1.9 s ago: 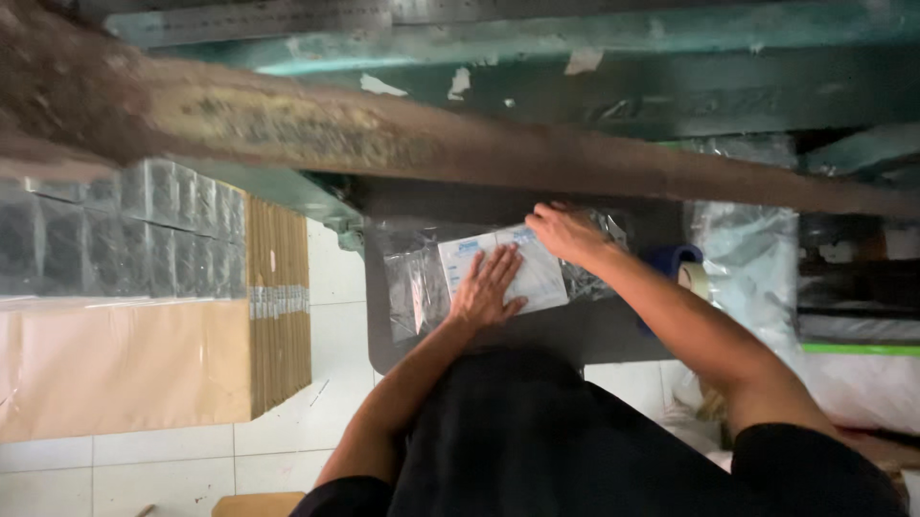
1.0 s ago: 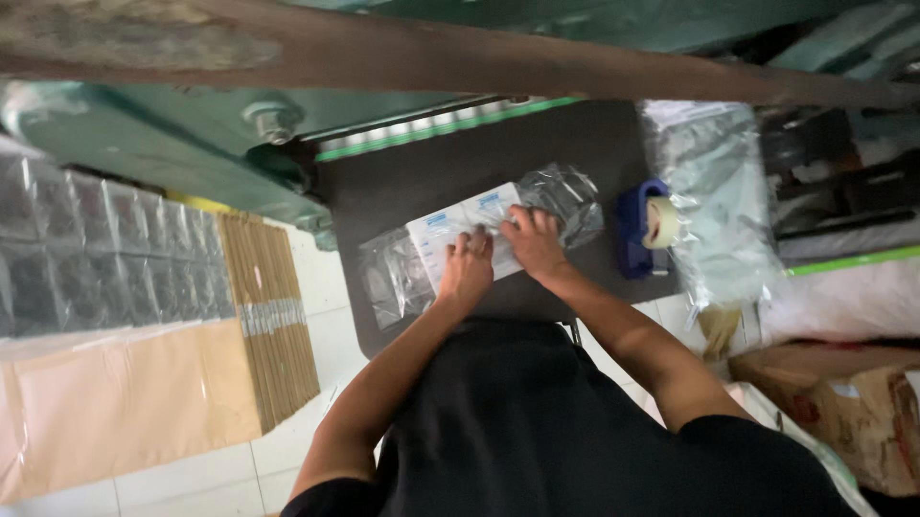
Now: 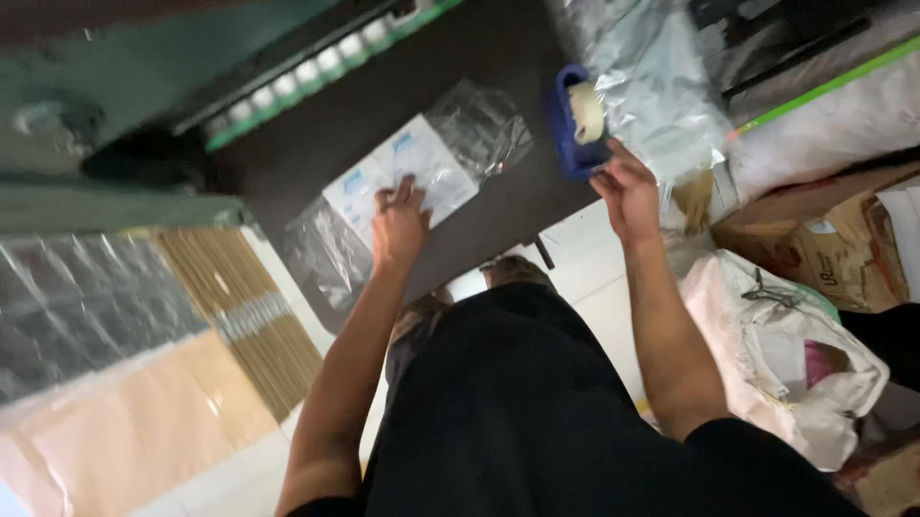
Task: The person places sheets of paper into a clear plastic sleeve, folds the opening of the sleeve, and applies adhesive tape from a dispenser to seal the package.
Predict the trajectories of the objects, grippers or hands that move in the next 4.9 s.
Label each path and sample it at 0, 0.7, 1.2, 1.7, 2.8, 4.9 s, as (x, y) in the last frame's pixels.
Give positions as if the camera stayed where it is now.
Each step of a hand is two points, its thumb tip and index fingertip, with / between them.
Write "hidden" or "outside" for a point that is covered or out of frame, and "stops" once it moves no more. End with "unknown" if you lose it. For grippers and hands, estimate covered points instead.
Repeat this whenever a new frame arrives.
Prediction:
stack of printed paper in clear plastic sleeve: (401, 187) (398, 188) (393, 190) (391, 190) (393, 188) (431, 217)
left hand: (429, 217)/(423, 193) (414, 199)/(417, 184) (414, 204)/(418, 201) (421, 212)/(414, 195) (379, 234)/(380, 227) (409, 247)/(396, 250)
right hand: (612, 158)/(610, 149) (492, 235)/(489, 225) (436, 182)/(458, 143) (461, 195)/(484, 152) (596, 195)/(594, 198) (479, 197)/(476, 196)

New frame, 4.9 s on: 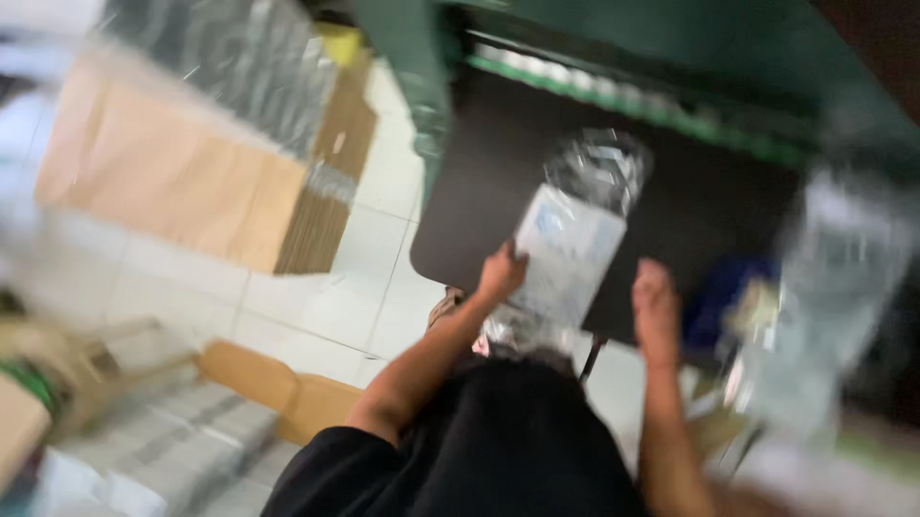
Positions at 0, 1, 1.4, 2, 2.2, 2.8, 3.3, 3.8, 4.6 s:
stack of printed paper in clear plastic sleeve: (566, 254) (546, 255) (532, 249) (534, 256) (533, 253) (532, 256) (537, 262) stops
left hand: (529, 257)/(515, 248) (509, 252)/(503, 257) (492, 237)/(477, 244) (484, 155)/(468, 173) (467, 144)/(464, 147) (503, 179)/(495, 202) (529, 190)/(528, 190) (520, 161)/(515, 163) (536, 210)/(538, 198)
right hand: (645, 280)/(641, 277) (573, 258)/(570, 251) (570, 245)/(587, 238) (507, 225)/(513, 189) (505, 225)/(512, 189) (507, 208)/(522, 188) (565, 186)/(557, 182) (539, 183)/(532, 194) (548, 205)/(548, 189)

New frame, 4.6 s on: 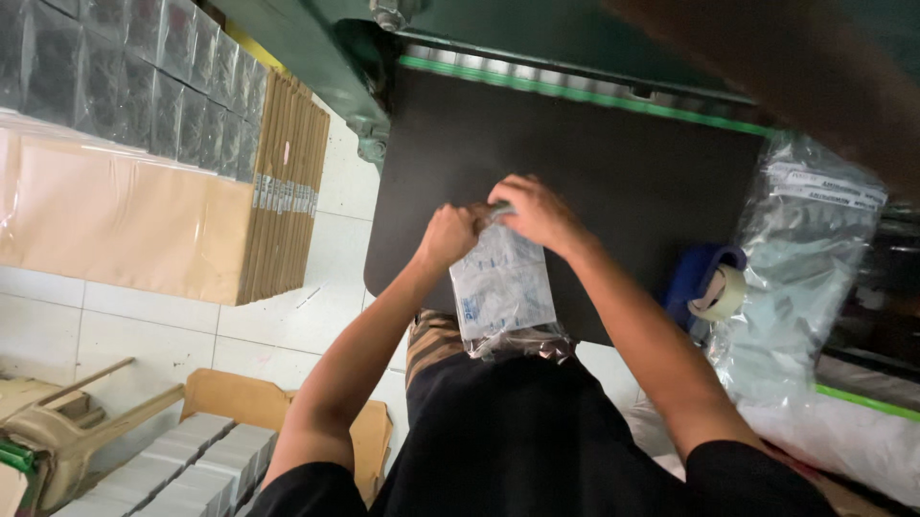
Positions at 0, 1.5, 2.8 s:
left hand: (487, 224)/(487, 210) (529, 281)/(500, 239) (498, 270)/(487, 236)
right hand: (497, 222)/(493, 204) (714, 326)/(710, 322) (497, 229)/(519, 190)

